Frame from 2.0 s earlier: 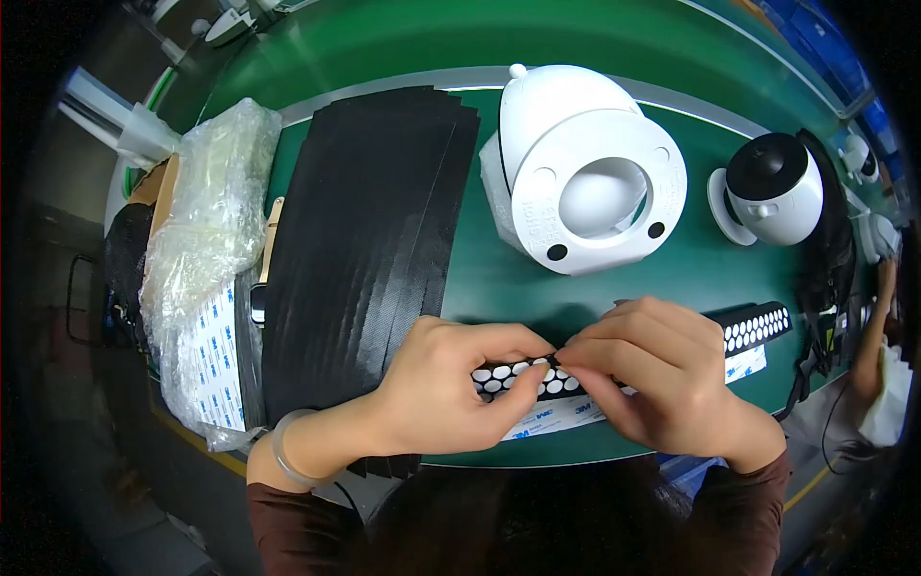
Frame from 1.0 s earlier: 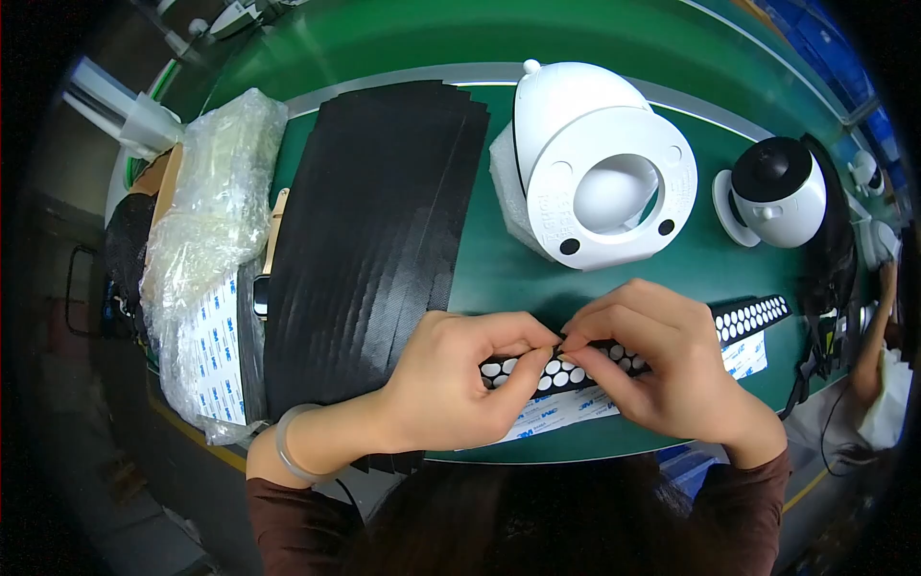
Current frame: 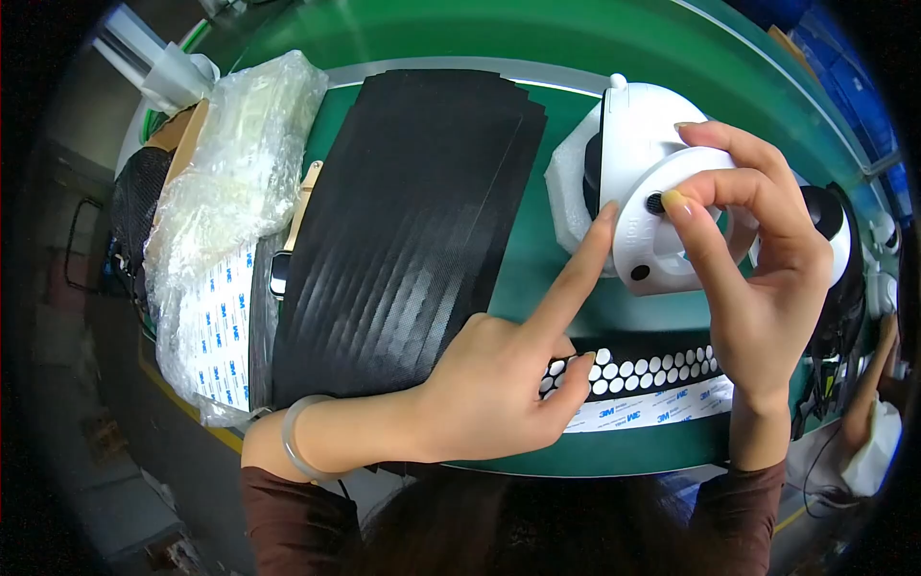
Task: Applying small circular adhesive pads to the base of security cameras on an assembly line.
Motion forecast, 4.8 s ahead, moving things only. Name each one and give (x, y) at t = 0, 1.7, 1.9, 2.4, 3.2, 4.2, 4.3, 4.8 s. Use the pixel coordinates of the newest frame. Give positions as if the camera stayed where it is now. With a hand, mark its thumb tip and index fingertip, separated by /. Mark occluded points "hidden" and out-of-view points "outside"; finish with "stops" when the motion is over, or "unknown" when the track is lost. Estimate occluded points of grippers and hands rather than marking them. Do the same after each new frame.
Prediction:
strip of round adhesive pads with 3M backing: (640, 382) (642, 392) (643, 391) (641, 388) (643, 391) (660, 371) stops
small black round adhesive pad: (656, 203) (610, 202) stops
small black round adhesive pad: hidden hidden hidden hidden (607, 368) (750, 218) (742, 210) (736, 205)
left hand: (571, 368)/(589, 217) (583, 376)/(585, 368) (581, 373)/(585, 368) (582, 374)/(583, 371) (575, 369)/(578, 369) (562, 355)/(556, 225) (559, 359)/(566, 230) (558, 360)/(569, 239)
right hand: (679, 211)/(685, 200) (633, 382)/(640, 369) (631, 381)/(637, 368) (629, 377)/(640, 363) (624, 376)/(634, 365) (762, 219)/(757, 210) (752, 212)/(749, 204) (745, 208)/(746, 200)

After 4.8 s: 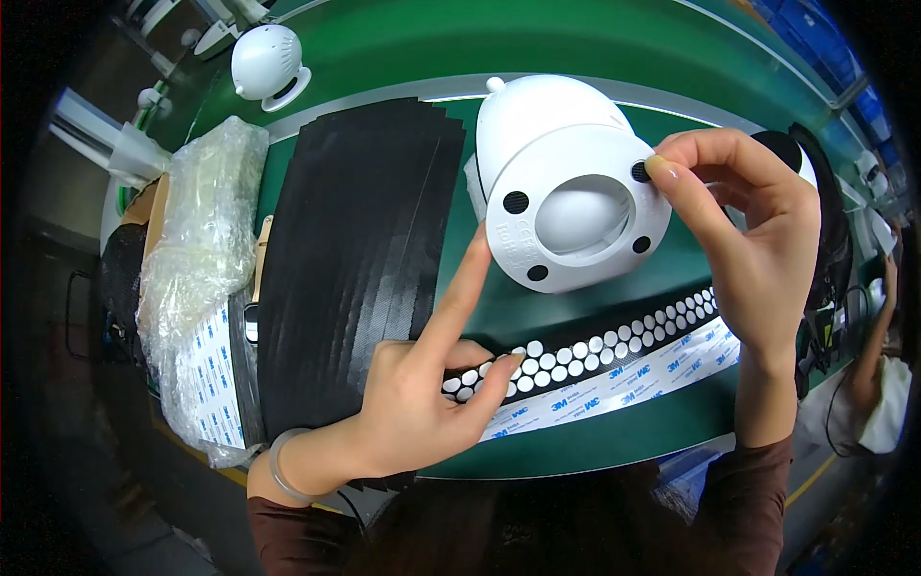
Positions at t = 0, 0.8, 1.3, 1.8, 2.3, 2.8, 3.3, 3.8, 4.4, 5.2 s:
white round security camera: (570, 184) (584, 188) outside outside outside stops
white round security camera: (786, 153) (786, 153) (786, 153) (786, 153) (786, 153) (786, 153) (759, 174) (564, 159) (580, 160) (580, 160)
strip of round adhesive pads with 3M backing: (600, 360) (611, 357) (626, 360) (606, 344) (608, 355) (620, 366) (621, 362) (623, 371) (597, 375) (579, 366)
small black round adhesive pad: (515, 202) (515, 202) outside hidden hidden hidden hidden hidden hidden hidden
left hand: (500, 365)/(479, 249) (504, 362)/(486, 245) (512, 385)/(509, 357) (488, 380)/(467, 350) (494, 373)/(489, 353) (498, 364)/(499, 353) (503, 370)/(504, 359) stops
right hand: (658, 171)/(660, 162) (623, 205)/(556, 139) outside (556, 57)/(547, 55) (529, 44)/(527, 41) (639, 127)/(648, 17) (740, 215)/(814, 162) (578, 93)/(582, 93) (586, 381)/(580, 344) (557, 364)/(556, 356)

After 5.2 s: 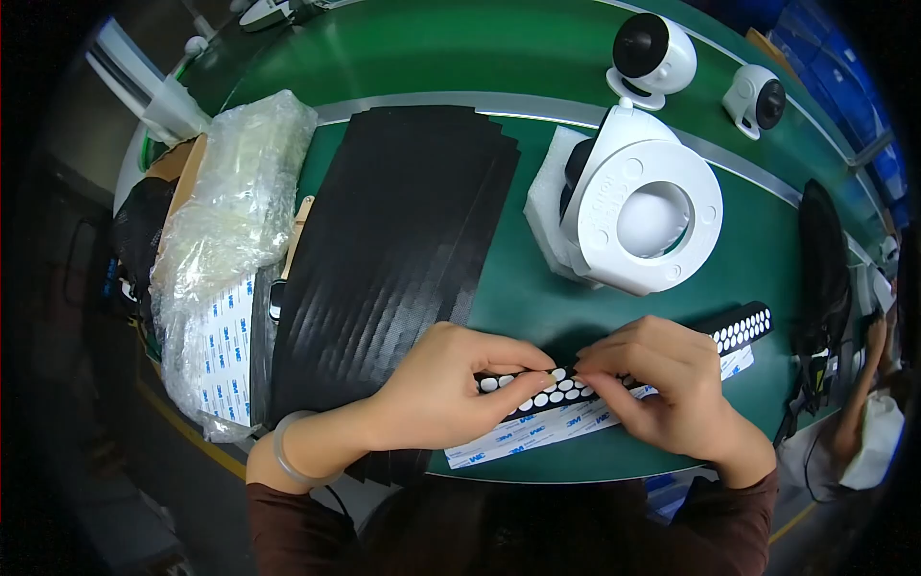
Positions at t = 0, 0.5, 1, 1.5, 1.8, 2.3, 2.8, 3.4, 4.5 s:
strip of round adhesive pads with 3M backing: (612, 382) (611, 382) (612, 384) (612, 382) (605, 359) (613, 372) (605, 376) (605, 375) (645, 372)
small black round adhesive pad: hidden hidden hidden (564, 366) (577, 327) (601, 248) (617, 266) (604, 266) (582, 263)
left hand: (545, 385)/(542, 371) (541, 387)/(541, 375) (543, 387)/(542, 375) (539, 384)/(541, 371) (527, 358)/(545, 270) (556, 369)/(560, 252) (557, 379)/(574, 265) (554, 374)/(567, 265) (575, 365)/(580, 354)
right hand: (591, 378)/(594, 370) (589, 375)/(593, 363) (592, 375)/(597, 366) (588, 372)/(594, 360) (678, 313)/(679, 305) (632, 251)/(637, 244) (638, 267)/(644, 262) (633, 261)/(638, 257) (640, 366)/(642, 353)

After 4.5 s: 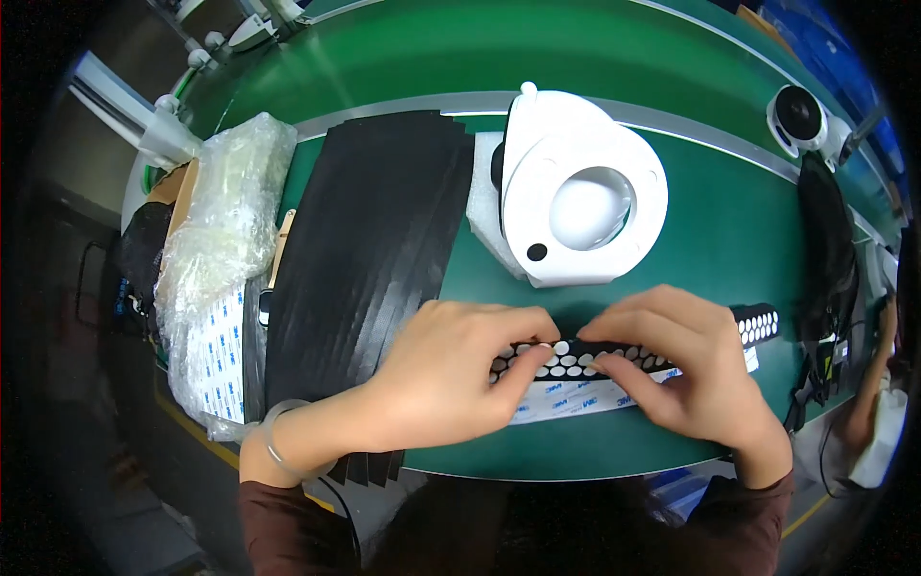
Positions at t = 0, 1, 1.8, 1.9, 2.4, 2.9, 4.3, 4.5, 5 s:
strip of round adhesive pads with 3M backing: (612, 363) (596, 370) (585, 347) (587, 348) (584, 349) (593, 359) (577, 379) stops
small black round adhesive pad: hidden hidden (649, 256) (641, 256) (630, 253) stops
left hand: (537, 357)/(542, 346) (540, 366)/(541, 361) (512, 340)/(496, 258) (513, 343)/(501, 259) (513, 343)/(507, 260) (523, 353)/(510, 310) (529, 372)/(535, 364) stops
right hand: (605, 357)/(605, 343) (587, 364)/(589, 353) (664, 257)/(662, 249) (653, 258)/(651, 247) (645, 254)/(645, 246) (652, 242)/(682, 208) (583, 367)/(579, 352) stops

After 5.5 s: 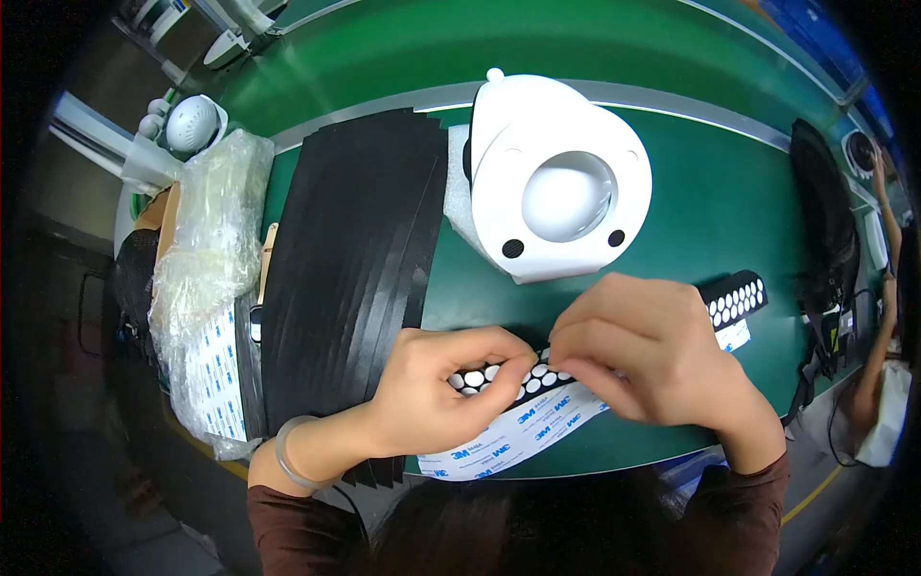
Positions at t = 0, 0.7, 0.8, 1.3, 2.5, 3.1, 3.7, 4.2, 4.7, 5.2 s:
strip of round adhesive pads with 3M backing: (573, 382) (581, 335) (579, 333) hidden (590, 350) (587, 351) (580, 342) (587, 321) (590, 323) (596, 317)
small black round adhesive pad: (551, 292) (549, 167) (550, 168) (549, 169) (541, 161) stops
small black round adhesive pad: hidden hidden hidden hidden hidden (538, 340) (590, 256) (635, 173) stops
left hand: (523, 365)/(523, 363) (509, 346)/(481, 224) (510, 346)/(484, 224) unknown
right hand: (573, 364)/(577, 351) (562, 150)/(564, 141) (561, 150)/(563, 144) (552, 158)/(567, 152) (572, 343)/(566, 330) (563, 341)/(564, 331) (602, 338)/(603, 327) (648, 169)/(649, 168) (644, 173)/(647, 167) (651, 158)/(643, 110)

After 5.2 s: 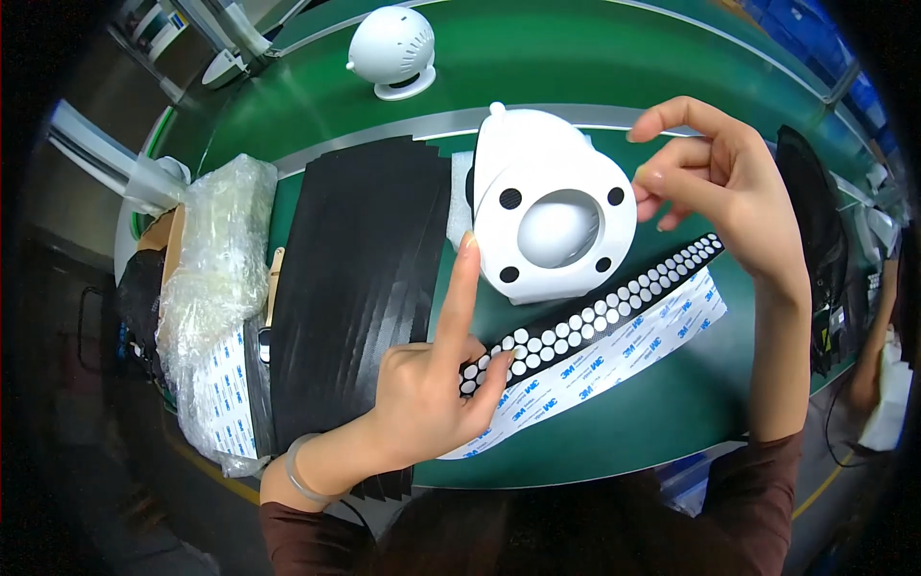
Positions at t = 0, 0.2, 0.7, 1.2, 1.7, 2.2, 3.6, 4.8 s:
white round security camera: (553, 204) (543, 204) (597, 56) (586, 11) (636, 11) stops
white round security camera: (393, 50) (393, 50) (393, 50) (393, 50) (393, 50) (515, 60) (528, 189) (528, 189)
strip of round adhesive pads with 3M backing: (590, 330) (592, 324) (588, 320) (598, 325) (598, 325) (589, 323) (590, 366) (582, 368)
small black round adhesive pad: (508, 274) (508, 274) (644, 121) hidden hidden hidden hidden hidden
small black round adhesive pad: (603, 265) (603, 265) (691, 108) hidden hidden hidden hidden hidden
small black round adhesive pad: (509, 199) (509, 199) (592, 17) hidden hidden hidden hidden hidden
left hand: (494, 359)/(456, 257) (493, 351)/(445, 258) (493, 360)/(478, 313) (503, 372)/(495, 324) (502, 366)/(505, 344) (503, 363)/(493, 294) (517, 374)/(515, 368) (511, 376)/(513, 368)
right hand: (633, 178)/(625, 132) (564, 202)/(493, 137) (626, 20)/(622, 27) (613, 64)/(612, 57) (563, 69)/(568, 22) (541, 13)/(546, 35) (555, 362)/(551, 352) (549, 362)/(549, 354)

